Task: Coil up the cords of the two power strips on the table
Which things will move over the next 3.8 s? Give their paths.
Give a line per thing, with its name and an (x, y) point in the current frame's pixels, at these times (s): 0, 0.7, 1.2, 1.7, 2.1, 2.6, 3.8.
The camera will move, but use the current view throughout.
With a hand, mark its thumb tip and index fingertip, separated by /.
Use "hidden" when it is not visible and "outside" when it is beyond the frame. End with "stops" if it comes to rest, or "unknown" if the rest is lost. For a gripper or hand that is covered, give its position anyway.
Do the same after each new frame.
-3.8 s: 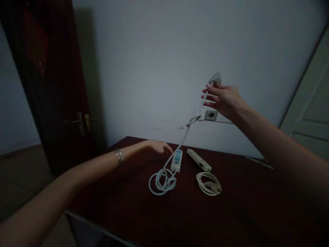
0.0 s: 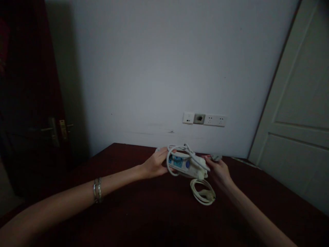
white power strip with blue sockets: (182, 163) (178, 155) (180, 142) (181, 144) (185, 153) (186, 153) (181, 143)
left hand: (175, 171)/(178, 152) (178, 163)/(178, 147) (179, 149)/(174, 132) (181, 152)/(179, 133) (181, 148)/(179, 143) (186, 152)/(180, 147) (176, 146)/(177, 144)
right hand: (204, 157)/(208, 157) (184, 162)/(185, 160) (190, 142)/(191, 141) (191, 139)/(193, 140) (200, 139)/(201, 139) (201, 138)/(204, 141) (189, 141)/(188, 139)

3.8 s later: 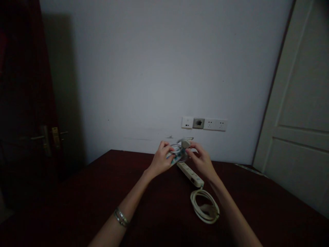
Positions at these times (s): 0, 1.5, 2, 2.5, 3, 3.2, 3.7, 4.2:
white power strip with blue sockets: (178, 152) (175, 151) (172, 162) (173, 149) (173, 145) (174, 146) (174, 144) (176, 148)
left hand: (173, 155)/(175, 153) (176, 153)/(173, 144) (175, 155)/(170, 153) (173, 154)/(170, 151) (174, 155)/(172, 151) (173, 158)/(174, 151) (174, 157)/(173, 153) (174, 158)/(172, 155)
right hand: (187, 150)/(186, 148) (183, 156)/(181, 144) (181, 159)/(177, 147) (178, 158)/(179, 140) (179, 159)/(175, 145) (179, 159)/(176, 146) (179, 158)/(176, 147) (181, 155)/(183, 152)

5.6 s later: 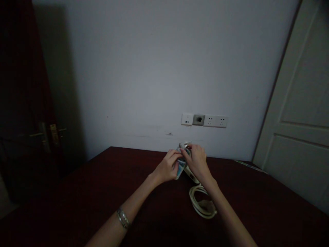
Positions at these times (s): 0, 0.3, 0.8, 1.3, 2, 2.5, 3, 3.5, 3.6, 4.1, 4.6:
white power strip with blue sockets: (181, 162) (180, 166) (186, 167) (177, 152) (170, 137) (174, 136) (178, 136) (180, 153) (181, 154) (172, 152) (165, 157)
left hand: (178, 164)/(185, 159) (177, 162)/(181, 155) (188, 180)/(185, 165) (172, 157)/(173, 154) (170, 151)/(162, 138) (174, 151)/(164, 140) (173, 152)/(169, 143) (175, 154)/(176, 149) (177, 156)/(179, 151) (166, 152)/(167, 150) (167, 153)/(164, 148)
right hand: (182, 149)/(187, 148) (183, 147)/(191, 143) (186, 146)/(189, 148) (174, 159)/(170, 150) (173, 154)/(178, 141) (205, 139)/(198, 139) (199, 143)/(193, 140) (198, 141)/(192, 139) (200, 142)/(195, 141) (192, 148)/(188, 152) (171, 165)/(170, 166)

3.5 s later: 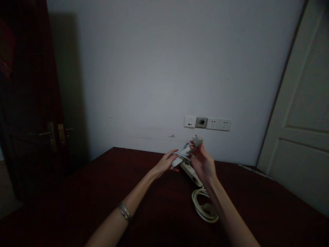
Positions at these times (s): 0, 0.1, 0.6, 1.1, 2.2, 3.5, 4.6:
white power strip with blue sockets: (183, 155) (184, 155) (174, 154) (166, 158) (171, 155) (178, 157) (172, 155)
left hand: (178, 155)/(179, 151) (179, 158)/(181, 153) (169, 153)/(170, 152) (169, 154)/(167, 150) (170, 146)/(170, 147) (176, 152)/(171, 150) (173, 160)/(168, 157)
right hand: (201, 143)/(195, 142) (203, 144)/(198, 143) (195, 150)/(191, 154) (174, 166)/(173, 168) (181, 156)/(181, 152) (183, 152)/(182, 151) (179, 161)/(179, 160)

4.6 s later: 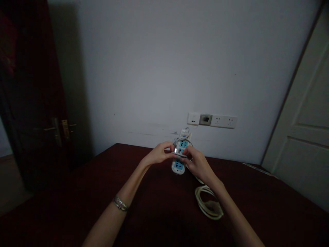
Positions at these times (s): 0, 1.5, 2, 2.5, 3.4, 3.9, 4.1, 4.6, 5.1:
white power strip with blue sockets: (181, 152) (182, 161) (171, 153) (163, 162) stops
cream power strip: (199, 180) (199, 180) (199, 180) (199, 180) (199, 180) (199, 180) (199, 180) (208, 180) (215, 180)
left hand: (177, 157)/(172, 154) (177, 151)/(179, 161) (169, 159)/(169, 151) (160, 162)/(161, 163) (148, 158)/(148, 156) (181, 164)/(184, 163) (194, 202)/(204, 203) (197, 203)/(201, 199) (192, 189)/(196, 192)
right hand: (183, 158)/(184, 157) (189, 156)/(185, 156) (189, 156)/(186, 154) (188, 164)/(186, 166) (202, 162)/(201, 163) (209, 178)/(208, 180) (212, 203)/(212, 196) (209, 199)/(209, 194) (205, 189)/(205, 187)

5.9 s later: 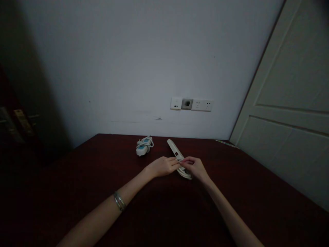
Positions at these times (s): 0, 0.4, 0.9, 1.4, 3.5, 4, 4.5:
cream power strip: (175, 150) (175, 150) (175, 150) (176, 151) (242, 144) (210, 147) (181, 149)
left hand: (175, 169)/(180, 168) (171, 164)/(179, 163) (172, 160)/(177, 159) (175, 166)/(174, 167) unknown
right hand: (179, 163)/(182, 164) (181, 159)/(178, 163) (177, 172)/(176, 171) (185, 160)/(184, 162) (235, 148)/(238, 146) unknown

